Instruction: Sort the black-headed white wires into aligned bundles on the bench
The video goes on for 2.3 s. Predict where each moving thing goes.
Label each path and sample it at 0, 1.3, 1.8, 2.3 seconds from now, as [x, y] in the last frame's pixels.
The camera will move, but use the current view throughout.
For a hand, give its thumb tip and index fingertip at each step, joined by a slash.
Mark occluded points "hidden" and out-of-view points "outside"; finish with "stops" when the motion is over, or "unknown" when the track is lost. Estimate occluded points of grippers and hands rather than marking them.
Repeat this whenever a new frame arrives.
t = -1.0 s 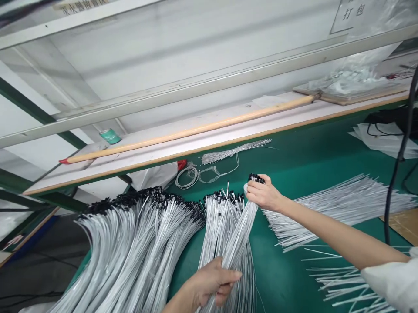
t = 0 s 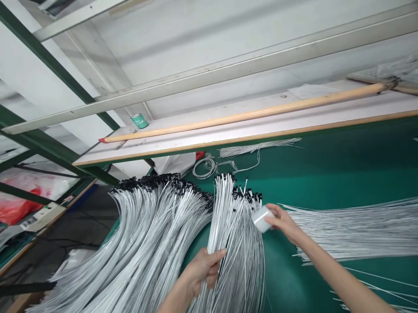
bundle of black-headed white wires: [214, 252] [252, 307] outside outside
roll of clear wrapping film: [263, 219] outside outside outside
left hand: [228, 247]/[214, 261] [271, 304]/[260, 312] unknown
right hand: [264, 215]/[264, 206] outside outside outside

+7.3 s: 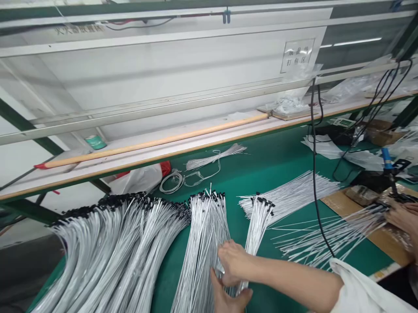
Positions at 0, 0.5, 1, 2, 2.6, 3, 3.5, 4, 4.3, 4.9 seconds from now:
bundle of black-headed white wires: hidden [239, 265] [252, 274] [235, 289] [249, 275] [270, 285] [258, 284] [250, 255] [246, 254] [228, 280]
roll of clear wrapping film: [221, 266] [255, 273] [252, 274] [236, 267] [261, 274] [254, 273] [241, 266] [227, 275] [248, 275] [244, 297]
right hand: [228, 278]/[223, 260] [254, 281]/[255, 252] [246, 278]/[249, 254] [240, 276]/[233, 239] [252, 277]/[261, 259] [248, 277]/[246, 252] [249, 291]/[250, 278] [237, 287]/[221, 253] [252, 284]/[250, 252] outside/[239, 271]

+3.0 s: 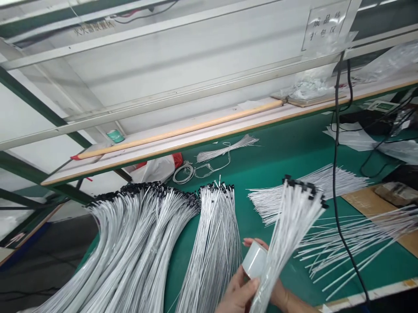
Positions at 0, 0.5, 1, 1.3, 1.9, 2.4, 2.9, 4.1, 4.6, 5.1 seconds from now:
bundle of black-headed white wires: [271, 274] [261, 271] [254, 244] [250, 243] [231, 264] [229, 267] [221, 264] [174, 286] [150, 295] [137, 268]
roll of clear wrapping film: [256, 262] [243, 254] [228, 261] [247, 264] [245, 282] [239, 285] [230, 291] hidden [252, 293] [261, 252]
left hand: [256, 275]/[260, 263] [249, 267]/[234, 249] [249, 288]/[238, 259] [248, 276]/[249, 272] [242, 272]/[238, 279] [240, 272]/[233, 281] [225, 269]/[223, 277] [176, 285]/[174, 286] [154, 295]/[155, 294] unknown
right hand: [251, 264]/[251, 241] [249, 277]/[252, 266] [239, 272]/[225, 240] [254, 271]/[253, 242] [245, 305]/[242, 258] [243, 292]/[229, 265] [237, 292]/[227, 282] unknown

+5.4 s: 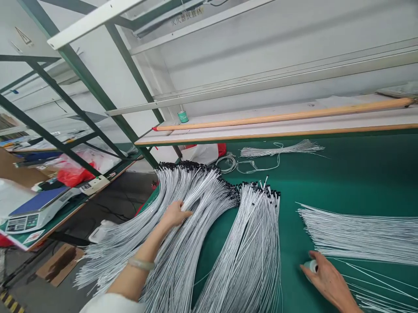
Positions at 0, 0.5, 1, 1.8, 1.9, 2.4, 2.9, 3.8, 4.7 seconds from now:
bundle of black-headed white wires: [181, 215] [189, 203] [189, 203] [189, 203] [189, 203] hidden hidden hidden hidden
left hand: [190, 211]/[186, 210] [197, 203]/[191, 205] [198, 205]/[190, 201] [192, 199]/[186, 199] [195, 202]/[191, 203] [210, 205]/[207, 201] [250, 224]/[235, 212] [246, 219]/[235, 211] [245, 219]/[235, 212]
right hand: [303, 261]/[306, 253] [270, 219]/[268, 214] [255, 202]/[253, 203] [273, 198]/[272, 196] [272, 201]/[271, 199] [273, 216]/[281, 213] [264, 217]/[278, 218] [262, 215]/[264, 215] [264, 217]/[264, 216]

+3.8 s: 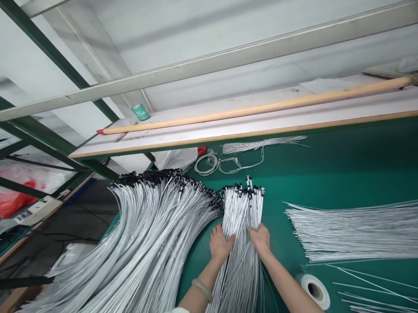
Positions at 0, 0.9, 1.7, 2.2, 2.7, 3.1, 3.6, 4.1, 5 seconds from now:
bundle of black-headed white wires: [253, 252] [257, 254] [262, 258] [268, 261] [271, 270] [272, 266] [271, 261] [270, 260] [259, 250]
left hand: [232, 234]/[220, 224] [231, 234]/[219, 225] [245, 235]/[247, 221] [248, 220]/[250, 222] [267, 213]/[270, 216] [259, 216]/[261, 222] [251, 208]/[251, 213] [254, 201]/[254, 203] [255, 193]/[250, 192]
right hand: [250, 226]/[252, 225] [252, 230]/[252, 227] [255, 230]/[259, 230] [260, 232]/[263, 229] [266, 239]/[267, 241] [265, 236]/[269, 237] [263, 234]/[267, 236] [263, 233]/[265, 235] [254, 225]/[254, 227]

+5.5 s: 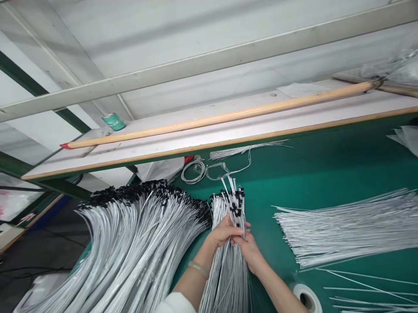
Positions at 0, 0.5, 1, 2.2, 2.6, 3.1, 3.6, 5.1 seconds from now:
bundle of black-headed white wires: [239, 261] [226, 256] [227, 257] [242, 262] [245, 266] [268, 284] [302, 312] [295, 306]
left hand: [244, 231]/[242, 217] [234, 212]/[232, 215] [237, 215]/[234, 214] [258, 230]/[254, 226] [261, 231]/[257, 228] [280, 233]/[275, 226] [308, 242]/[299, 229] [316, 251]/[308, 236]

